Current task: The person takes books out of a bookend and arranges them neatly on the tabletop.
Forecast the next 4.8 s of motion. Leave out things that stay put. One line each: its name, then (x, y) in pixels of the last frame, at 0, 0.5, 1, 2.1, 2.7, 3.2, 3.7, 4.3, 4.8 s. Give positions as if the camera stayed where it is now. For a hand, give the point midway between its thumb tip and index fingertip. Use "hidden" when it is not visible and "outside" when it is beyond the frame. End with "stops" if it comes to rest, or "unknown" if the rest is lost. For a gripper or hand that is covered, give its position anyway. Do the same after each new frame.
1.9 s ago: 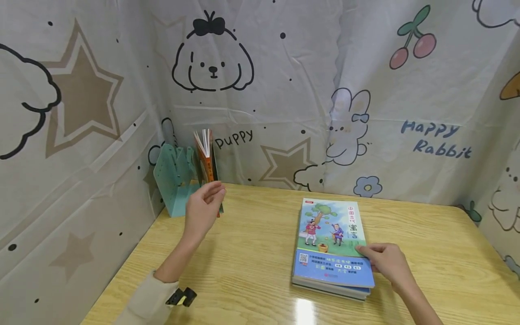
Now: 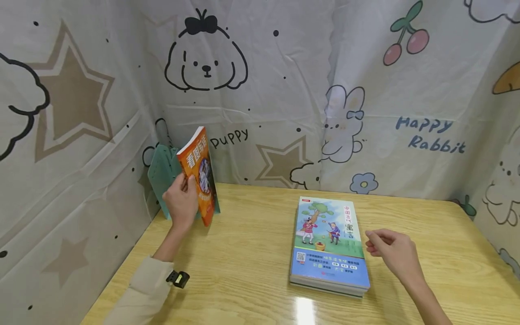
orange paperback book: (200, 176) (196, 174) (195, 175) (271, 198) (295, 213) (302, 213) (317, 217) (332, 223) (333, 233)
left hand: (190, 174) (181, 172) (173, 172) (232, 186) (256, 195) (264, 195) (257, 191) (253, 192) (251, 194)
right hand: (356, 229) (355, 226) (353, 225) (326, 223) (319, 223) (326, 222) (342, 224) (355, 226) (354, 233)

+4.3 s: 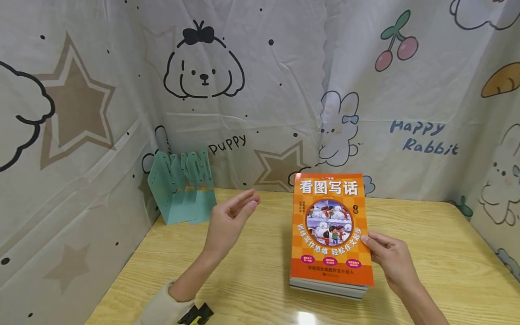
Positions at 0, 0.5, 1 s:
orange paperback book: (330, 226) (332, 236) (330, 237)

